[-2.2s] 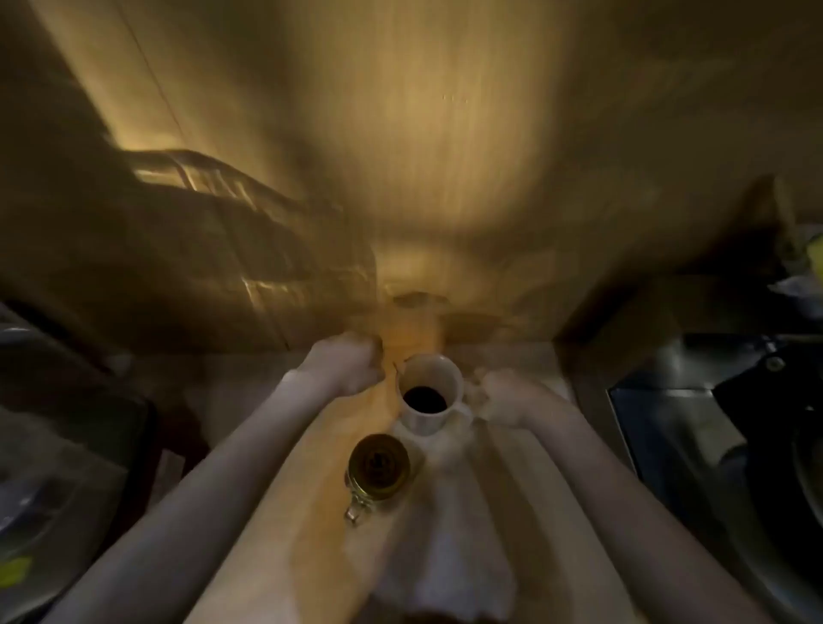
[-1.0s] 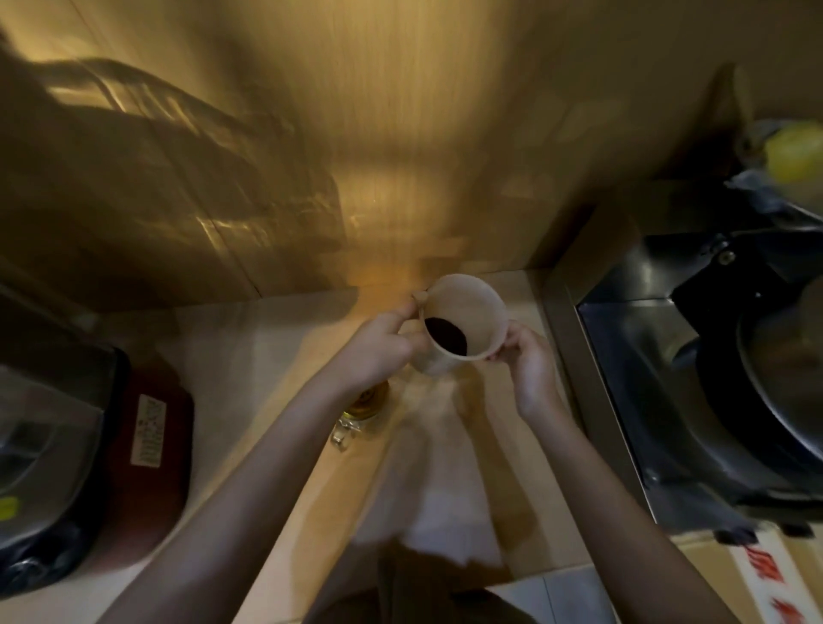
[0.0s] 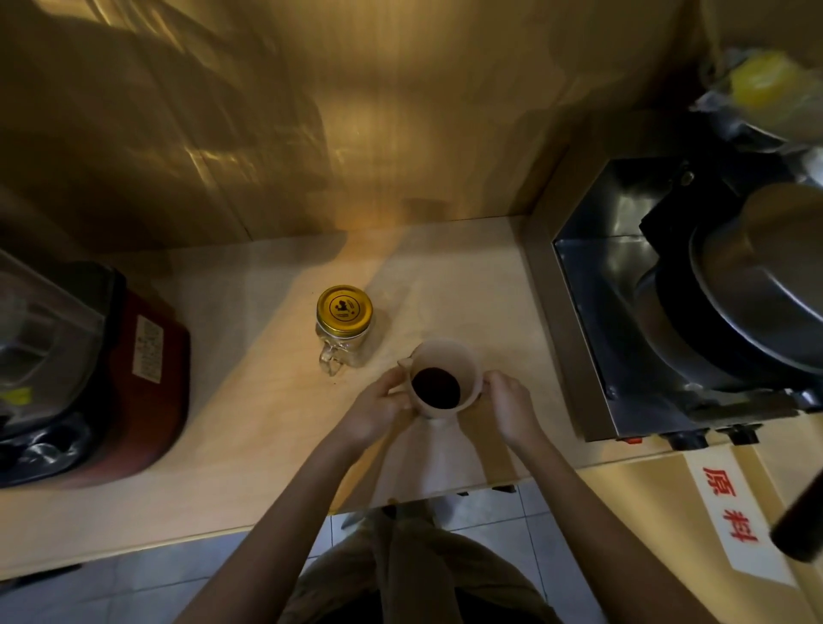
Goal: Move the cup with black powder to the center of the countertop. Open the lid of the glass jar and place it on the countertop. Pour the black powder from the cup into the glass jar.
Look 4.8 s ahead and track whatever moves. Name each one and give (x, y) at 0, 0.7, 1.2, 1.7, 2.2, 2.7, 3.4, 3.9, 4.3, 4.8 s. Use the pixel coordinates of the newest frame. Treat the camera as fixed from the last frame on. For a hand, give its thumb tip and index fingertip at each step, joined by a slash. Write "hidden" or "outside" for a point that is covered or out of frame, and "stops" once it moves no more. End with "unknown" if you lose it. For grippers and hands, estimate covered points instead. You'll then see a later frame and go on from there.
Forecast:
translucent plastic measuring cup: (442, 378) (444, 382) (444, 382) (444, 382) (444, 382) (445, 381) (431, 327) (437, 272) (421, 172) (386, 96)
glass jar with handle: (347, 332) (345, 329) (348, 325) (348, 324) (348, 324) (348, 324) (348, 323) (348, 309) (324, 258) (328, 229)
gold metal jar lid: (345, 310) (341, 307) (409, 289) (417, 319) stops
left hand: (418, 398)/(419, 363) (351, 352)/(312, 326) (348, 345)/(314, 321) (348, 346)/(318, 320) (350, 346)/(319, 323) (348, 342)/(315, 328) (324, 340)/(343, 357) (310, 291)/(316, 316) (266, 189)/(277, 253) (277, 174)/(281, 231)
right hand: (487, 376)/(475, 402) (326, 333)/(334, 267) (396, 310)/(406, 258) (419, 340)/(411, 294) (458, 303)/(455, 328) (472, 372)/(466, 384) (456, 311)/(463, 344) (450, 235)/(468, 267) (426, 97)/(460, 149) outside/(429, 18)

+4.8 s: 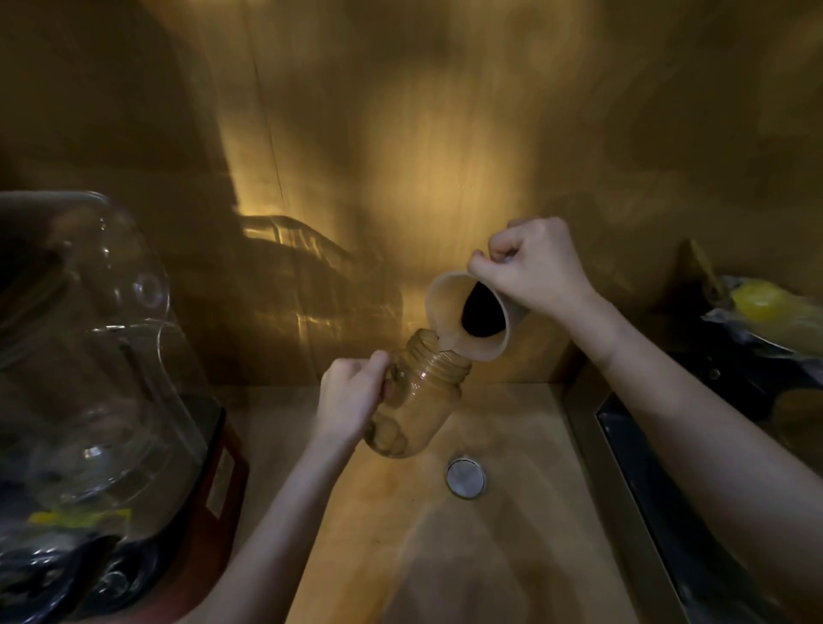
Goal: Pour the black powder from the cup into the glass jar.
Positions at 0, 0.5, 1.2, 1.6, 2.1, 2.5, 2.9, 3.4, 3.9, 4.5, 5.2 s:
translucent plastic measuring cup: (476, 313) (463, 300) (462, 287) (464, 273) (464, 265) (460, 257) (463, 251) (461, 245) (461, 240) stops
glass jar with handle: (415, 395) (419, 387) (425, 383) (428, 380) (432, 383) (432, 384) (433, 383) (433, 382) (432, 380) stops
left hand: (385, 352)/(385, 396) (390, 346)/(387, 383) (393, 342)/(390, 380) (393, 340)/(393, 383) (400, 344)/(395, 382) (400, 344)/(396, 378) (399, 342)/(393, 377) (398, 343)/(393, 376) (396, 342)/(393, 375) (395, 342)/(392, 373) (397, 336)/(395, 367)
right hand: (478, 254)/(511, 276) (459, 238)/(493, 263) (456, 232)/(484, 260) (458, 225)/(485, 253) (453, 225)/(481, 254) (450, 228)/(478, 257) (446, 223)/(474, 253) (441, 221)/(474, 255) (439, 216)/(472, 251) (436, 223)/(467, 256) (429, 225)/(462, 258)

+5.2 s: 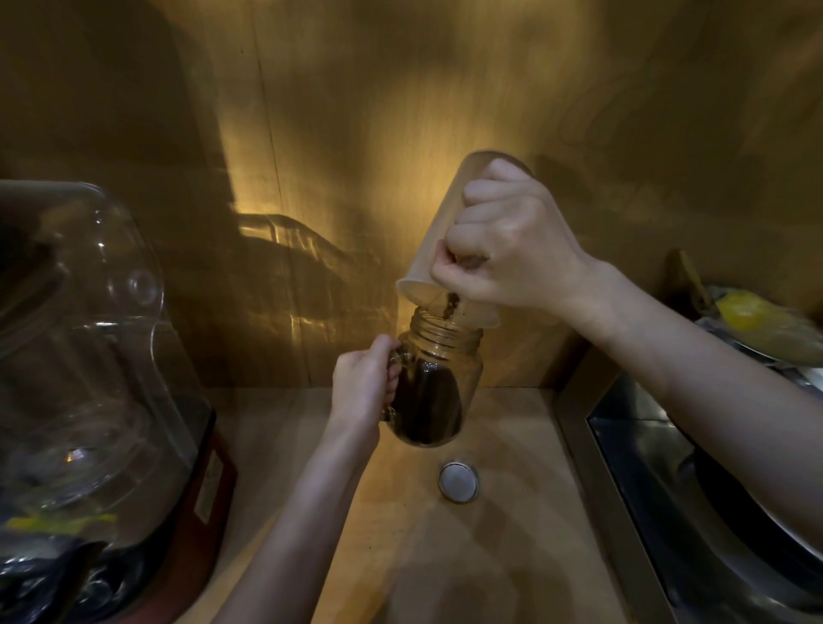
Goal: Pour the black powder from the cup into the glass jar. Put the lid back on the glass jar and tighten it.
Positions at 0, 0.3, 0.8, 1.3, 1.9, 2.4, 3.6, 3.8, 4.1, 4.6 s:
translucent plastic measuring cup: (468, 238) (471, 234) (471, 227) (476, 256) (444, 383) (420, 409) stops
glass jar with handle: (435, 378) (434, 378) (434, 378) (436, 384) (407, 460) (389, 479) (407, 486) (406, 486) (395, 491) (394, 493)
gold metal jar lid: (458, 480) (458, 480) (458, 480) (458, 480) (458, 480) (458, 480) (460, 470) (453, 465) (418, 466) (402, 476)
left hand: (399, 339)/(398, 369) (399, 341)/(399, 370) (400, 340)/(397, 372) (404, 349)/(402, 378) (368, 446)/(379, 464) (354, 464)/(362, 483) (380, 496)/(377, 467) (415, 516)/(392, 460) (418, 515)/(393, 462) (414, 523)/(393, 467)
right hand: (437, 228)/(469, 261) (438, 229)/(467, 264) (431, 245)/(465, 272) (460, 242)/(488, 277) (472, 362)/(470, 376) (448, 405)/(455, 416) (457, 506)/(451, 438) (452, 500)/(437, 427) (413, 504)/(397, 425) (396, 502)/(392, 453)

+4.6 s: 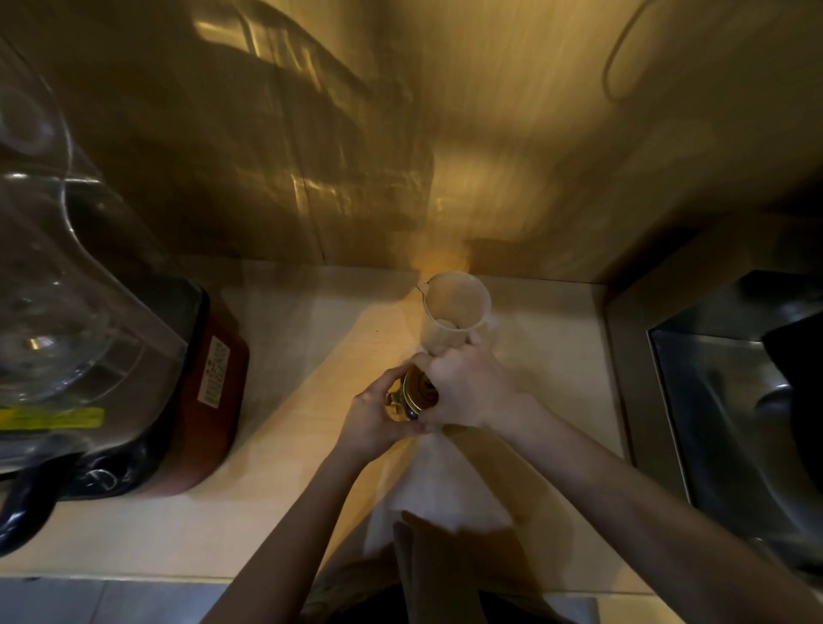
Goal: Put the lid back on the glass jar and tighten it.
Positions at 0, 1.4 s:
right hand: (416, 410)/(414, 356) (414, 421)/(435, 357)

